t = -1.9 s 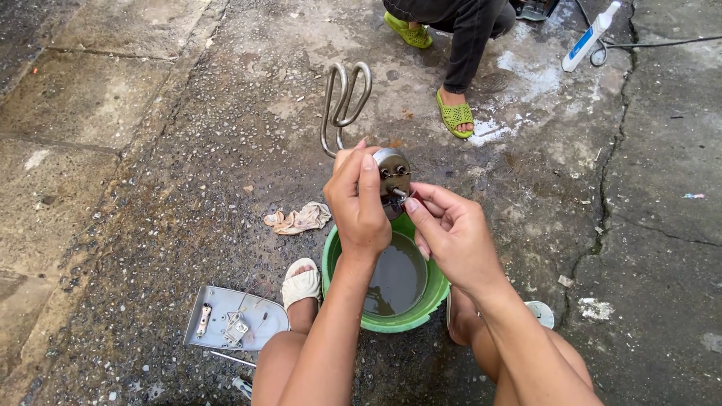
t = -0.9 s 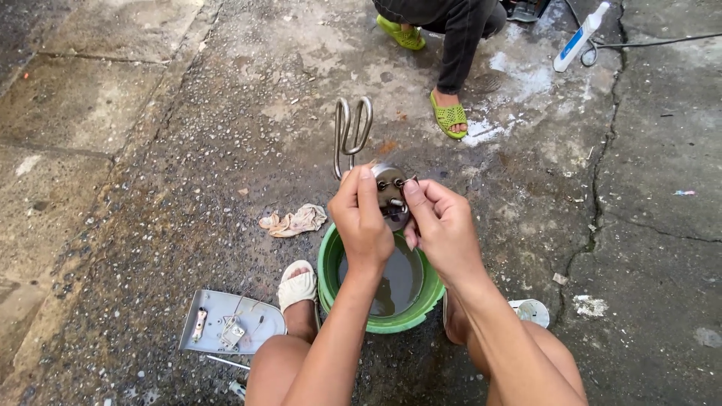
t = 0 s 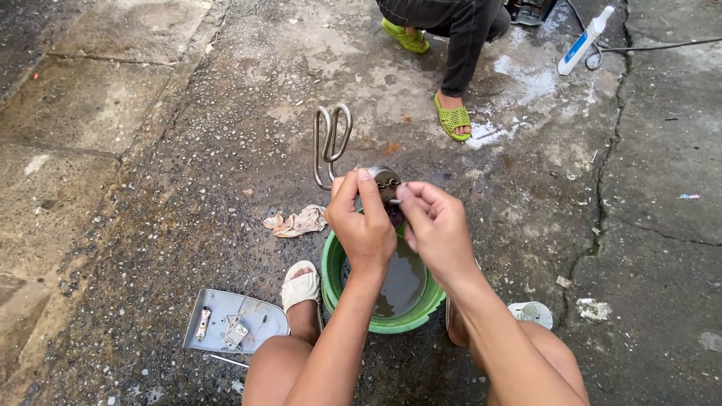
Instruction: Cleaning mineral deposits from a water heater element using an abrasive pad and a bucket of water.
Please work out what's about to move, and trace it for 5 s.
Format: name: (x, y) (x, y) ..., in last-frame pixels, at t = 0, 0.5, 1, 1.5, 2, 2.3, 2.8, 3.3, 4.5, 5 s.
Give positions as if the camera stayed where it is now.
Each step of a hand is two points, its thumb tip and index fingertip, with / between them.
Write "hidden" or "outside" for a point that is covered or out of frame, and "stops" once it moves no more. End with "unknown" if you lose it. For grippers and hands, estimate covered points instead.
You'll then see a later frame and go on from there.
metal water heater element: (386, 186) (386, 195) (378, 194) (385, 199) (382, 199) (385, 203) (382, 203) (383, 203) (393, 209) (393, 211)
dark red abrasive pad: hidden hidden hidden (415, 192) (416, 198) (416, 202) (417, 209) (417, 206) (439, 215) (441, 217)
left hand: (361, 172)/(382, 194) (361, 175)/(384, 198) (360, 174)/(383, 196) (360, 175)/(384, 202) (357, 175)/(372, 209) (361, 174)/(383, 201) (364, 176)/(383, 203) (365, 176)/(385, 203) (375, 180)/(398, 199) (374, 181)/(402, 196)
right hand: (398, 195)/(385, 193) (403, 190)/(387, 200) (400, 199)/(387, 199) (409, 191)/(392, 199) (400, 207)/(387, 205) (404, 199)/(393, 211) (400, 213)/(390, 213) (406, 202)/(391, 215) (400, 229)/(414, 193) (406, 228)/(413, 194)

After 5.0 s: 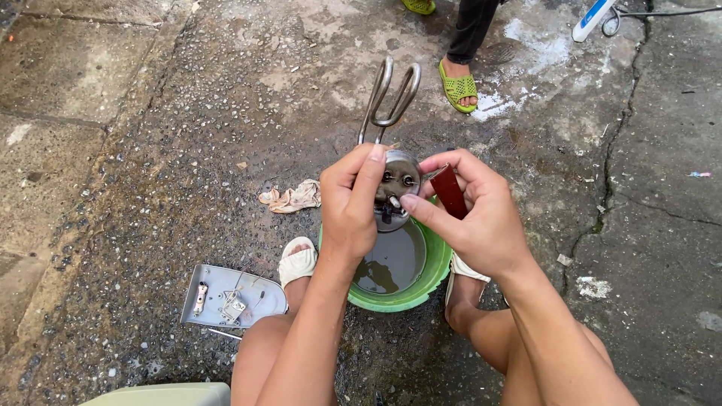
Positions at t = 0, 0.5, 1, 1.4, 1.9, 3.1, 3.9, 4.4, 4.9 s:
metal water heater element: (397, 185) (393, 187) (408, 197) (402, 178) (403, 170) (386, 171) (380, 181) (382, 185) (378, 179)
dark red abrasive pad: (449, 192) (435, 182) (426, 164) (430, 168) (436, 173) hidden hidden hidden hidden
left hand: (376, 151)/(407, 168) (368, 147)/(404, 164) (398, 158)/(396, 206) (369, 133)/(391, 161) (371, 134)/(395, 149) (354, 134)/(388, 142) (342, 143)/(377, 158) (336, 143)/(367, 169) (328, 141)/(361, 171)
right hand: (410, 204)/(419, 166) (447, 170)/(422, 160) (427, 171)/(418, 174) (431, 170)/(423, 169) (425, 173)/(420, 145) (412, 163)/(401, 151) (397, 160)/(386, 164) (404, 162)/(392, 173) (400, 150)/(385, 161)

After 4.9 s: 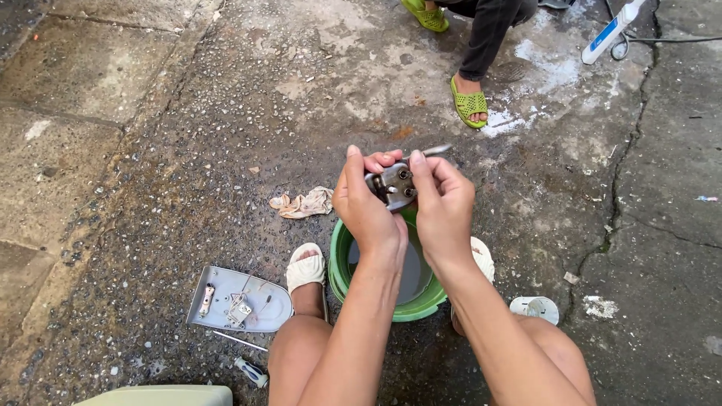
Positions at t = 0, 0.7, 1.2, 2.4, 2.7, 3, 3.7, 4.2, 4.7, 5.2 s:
metal water heater element: (396, 185) (392, 179) (384, 179) (394, 196) (399, 202) (420, 179) (412, 180) (408, 174) (403, 170) (405, 178)
dark red abrasive pad: hidden hidden hidden (450, 227) (456, 238) (456, 210) (429, 180) (435, 174) (431, 210) (429, 208)
left hand: (350, 148)/(380, 177) (340, 140)/(368, 169) (337, 140)/(360, 167) (373, 123)/(398, 165) (388, 116)/(421, 157) (405, 138)/(440, 133) (403, 130)/(437, 149) (387, 133)/(420, 135) (378, 132)/(411, 133) (379, 139)/(414, 138)
right hand: (417, 159)/(402, 169) (405, 162)/(394, 162) (412, 174)/(403, 158) (431, 188)/(412, 185) (420, 201)/(406, 202) (437, 180)/(426, 182) (422, 185)/(418, 193) (426, 175)/(412, 179) (420, 169)/(406, 168) (429, 163)/(415, 178)

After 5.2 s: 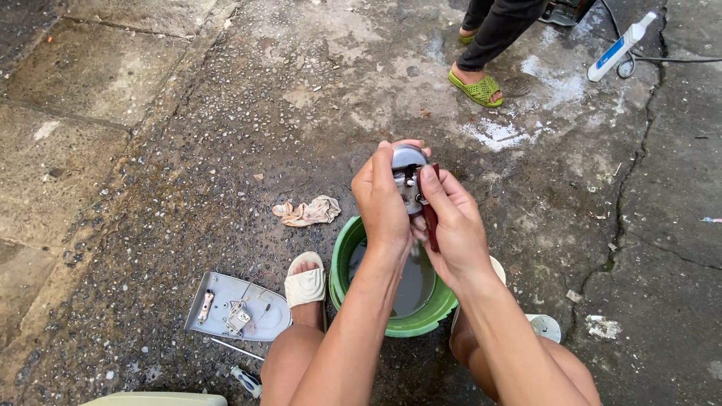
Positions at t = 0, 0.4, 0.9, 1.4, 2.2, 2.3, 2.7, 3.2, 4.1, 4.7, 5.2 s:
metal water heater element: (407, 184) (400, 183) (408, 185) (408, 183) (406, 191) (408, 193) (404, 191) (402, 190) (410, 190) (420, 202) (424, 213)
dark red abrasive pad: (431, 214) (424, 224) (437, 175) (437, 202) (429, 209) (429, 210) (427, 213) (426, 213) (443, 219) (439, 242) (443, 239)
left hand: (383, 144)/(417, 144) (375, 143)/(408, 141) (379, 146)/(410, 147) (376, 139)/(411, 137) (380, 151)/(409, 148) (383, 150)/(412, 149) (382, 151)/(409, 148) (378, 150)/(406, 148) (381, 138)/(413, 143) (408, 150)/(429, 160) (411, 160)/(429, 170)
right hand: (432, 169)/(418, 184) (422, 177)/(404, 186) (433, 173)/(422, 176) (440, 204)/(442, 184) (430, 196)/(428, 199) (430, 191)/(431, 193) (428, 197)/(426, 199) (426, 198)/(428, 199) (450, 206)/(451, 200) (438, 193)/(441, 183) (439, 189)/(440, 183)

